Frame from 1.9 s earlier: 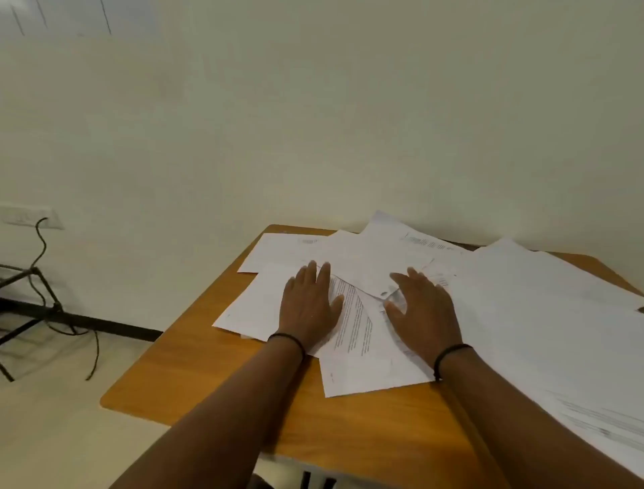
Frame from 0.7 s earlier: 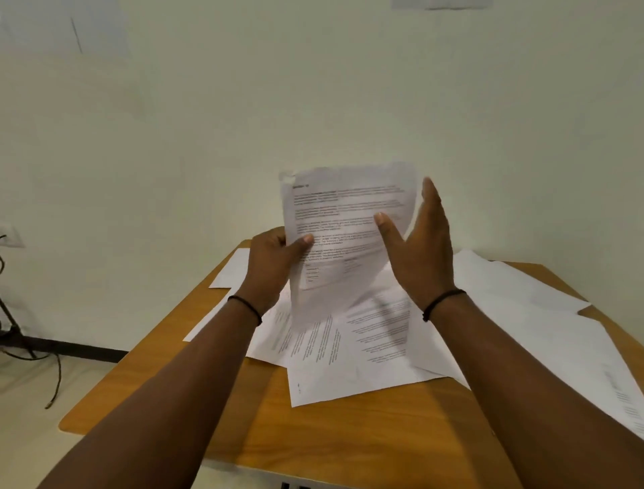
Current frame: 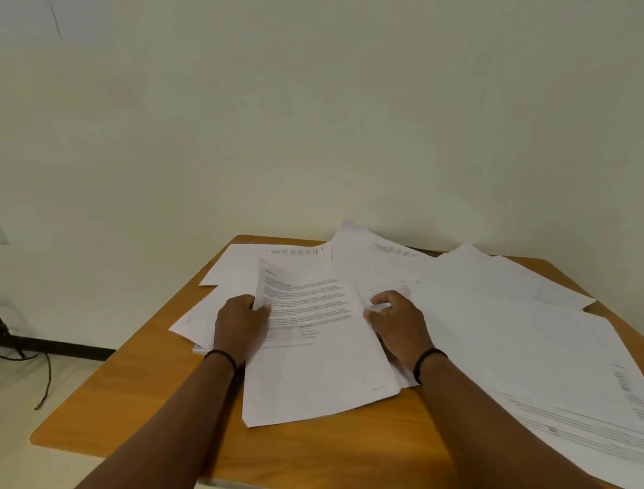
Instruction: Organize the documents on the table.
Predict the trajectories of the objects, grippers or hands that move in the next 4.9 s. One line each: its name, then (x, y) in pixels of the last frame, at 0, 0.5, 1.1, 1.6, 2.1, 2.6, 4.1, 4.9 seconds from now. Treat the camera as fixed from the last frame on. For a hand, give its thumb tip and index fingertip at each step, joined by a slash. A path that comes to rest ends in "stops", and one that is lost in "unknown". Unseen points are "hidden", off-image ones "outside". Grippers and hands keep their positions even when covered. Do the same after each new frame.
white printed sheet: (312, 338) (314, 338) (313, 338) (313, 331) (279, 353) (288, 346) hidden hidden
white printed sheet: (523, 348) (523, 348) (532, 348) (512, 320) (363, 299) (362, 343) (358, 306) (392, 344)
white printed sheet: hidden hidden hidden hidden hidden hidden (255, 325) (289, 308)
left hand: (265, 304)/(264, 317) (267, 302)/(265, 316) (265, 302)/(264, 317) (269, 289)/(271, 296) (284, 262)/(292, 266) (310, 269)/(324, 278) (247, 276)/(240, 308) (310, 323)/(277, 318)
right hand: (367, 311)/(371, 300) (375, 318)/(405, 293) (411, 315)/(428, 292) (395, 255)/(380, 246) (369, 188)/(369, 189) (345, 247)/(349, 250) (389, 287)/(390, 271) (418, 331)/(418, 322)

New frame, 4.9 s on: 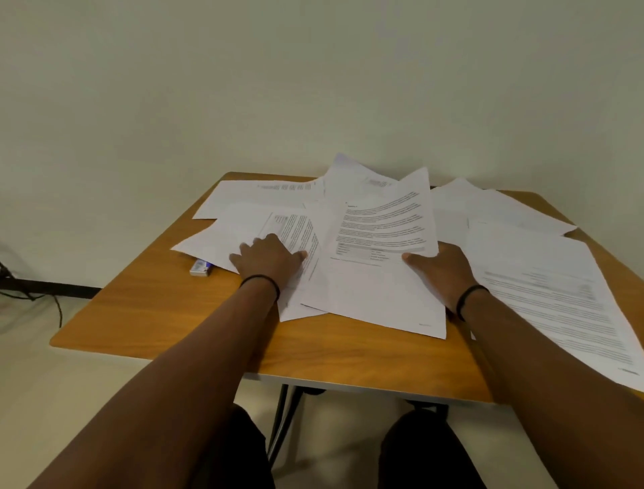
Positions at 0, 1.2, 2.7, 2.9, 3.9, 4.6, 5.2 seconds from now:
white printed sheet: (380, 259) (392, 249) (397, 277) (407, 276) hidden (392, 272) hidden
white printed sheet: (284, 237) (338, 184) (414, 214) (377, 162) (375, 257) (354, 203) (435, 223)
left hand: (304, 250)/(272, 247) (298, 173)/(296, 179) (356, 216)/(357, 216) (310, 156)/(315, 156) (310, 220)/(311, 227) (342, 244)/(342, 243) (386, 216)/(388, 197)
right hand: (406, 253)/(406, 246) (420, 244)/(422, 238) (436, 241)/(424, 249) (434, 241)/(422, 246) (421, 237)/(406, 249) (426, 239)/(412, 250) (423, 237)/(418, 220)

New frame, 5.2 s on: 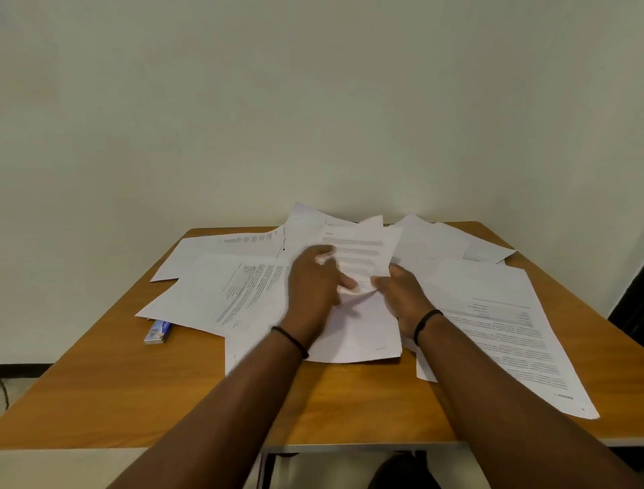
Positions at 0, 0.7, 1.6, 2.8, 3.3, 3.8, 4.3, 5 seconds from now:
white printed sheet: (357, 277) (307, 210) (241, 323) (189, 346) stops
white printed sheet: hidden hidden hidden (266, 264) (311, 203) (329, 232) (332, 330) (335, 337)
white printed sheet: (500, 331) (500, 331) (500, 331) (500, 331) (500, 331) (500, 331) (500, 331) (477, 328)
left hand: (331, 266)/(332, 248) (277, 203)/(275, 190) (207, 301)/(212, 283) (271, 293)/(245, 273) (238, 235)/(204, 223) (316, 180)/(304, 200) (300, 294)/(302, 297) (297, 315)/(294, 317)
right hand: (372, 280)/(366, 265) (353, 181)/(362, 161) (270, 295)/(286, 280) (306, 254)/(318, 265) (379, 204)/(376, 206) (406, 135)/(416, 111) (415, 290)/(434, 284) (396, 300)/(432, 278)

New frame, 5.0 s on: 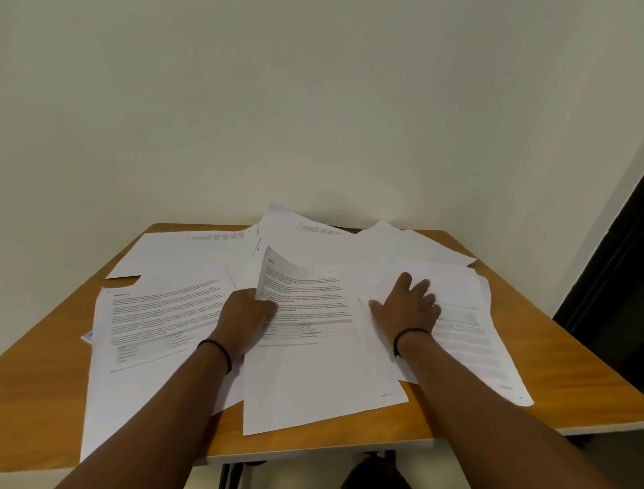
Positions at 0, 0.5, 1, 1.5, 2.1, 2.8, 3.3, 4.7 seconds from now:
white printed sheet: (312, 338) (312, 342) (307, 341) (313, 339) (367, 387) hidden hidden hidden
white printed sheet: (448, 328) (426, 315) (408, 309) (302, 258) (301, 333) (320, 214) (279, 254) (120, 224)
left hand: (273, 315)/(269, 318) (275, 312)/(268, 316) (270, 317)/(268, 312) (265, 290)/(277, 290) (263, 299)/(272, 288) (271, 164)/(280, 168) (251, 258)/(249, 243) (70, 261)/(72, 231)
right hand: (372, 301)/(406, 280) (359, 300)/(387, 280) (347, 299)/(352, 304) (321, 263)/(312, 264) (355, 307)/(343, 311) (362, 198)/(367, 187) (331, 267)/(334, 254) (174, 243)/(178, 234)

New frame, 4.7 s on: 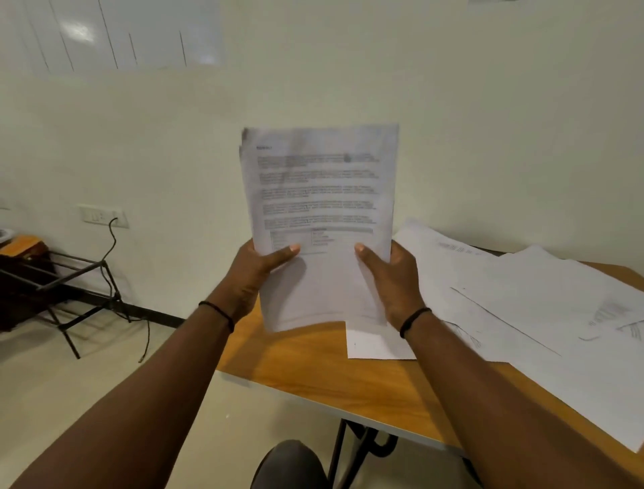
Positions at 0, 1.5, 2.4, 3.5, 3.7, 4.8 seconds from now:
white printed sheet: (322, 227) (287, 315) stops
white printed sheet: hidden (515, 298) (479, 277) (449, 345) (462, 341) (421, 296)
white printed sheet: hidden outside outside outside outside (486, 361)
left hand: (298, 249)/(296, 229) (447, 322)/(437, 319) (456, 306)/(435, 285) (405, 299)/(414, 290) (418, 297)/(425, 289) (409, 271)/(424, 276)
right hand: (360, 245)/(360, 238) (521, 324)/(539, 305) (526, 292)/(518, 281) (494, 328)/(505, 311) (527, 314)/(527, 310) (436, 272)/(446, 257)

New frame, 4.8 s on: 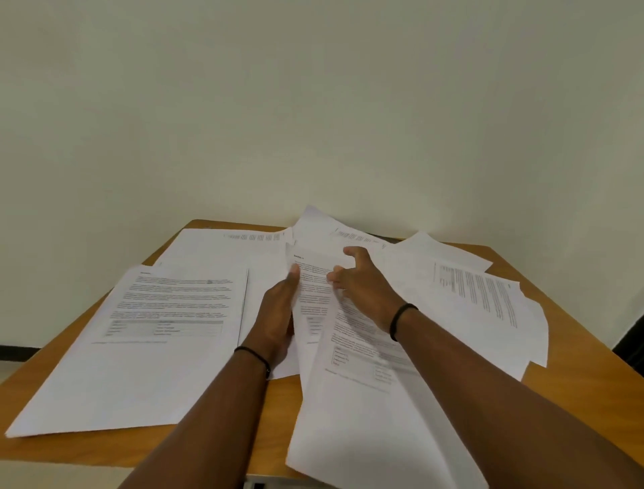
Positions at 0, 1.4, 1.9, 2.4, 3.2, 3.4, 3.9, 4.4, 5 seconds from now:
white printed sheet: (314, 297) (312, 257) (281, 262) hidden hidden hidden hidden hidden hidden
white printed sheet: (374, 388) (356, 357) (370, 332) (373, 329) (373, 327) (369, 327) (344, 328) (321, 364) hidden
white printed sheet: (473, 333) (473, 333) (473, 333) (473, 333) (466, 330) (462, 311) (385, 236) (363, 297) (343, 307)
left hand: (300, 270)/(317, 273) (322, 301)/(319, 285) (308, 281)/(313, 275) (305, 288)/(306, 276) (305, 289)/(308, 276) (304, 288)/(306, 277) (297, 287)/(301, 277) (295, 276)/(305, 272) (301, 280)/(306, 267)
right hand: (330, 268)/(341, 250) (367, 249)/(367, 255) (376, 295)/(395, 269) (426, 295)/(458, 279) (427, 310)/(452, 285) (440, 287)/(444, 266) (373, 260)/(363, 266) (314, 299)/(322, 305) (367, 264)/(374, 253)

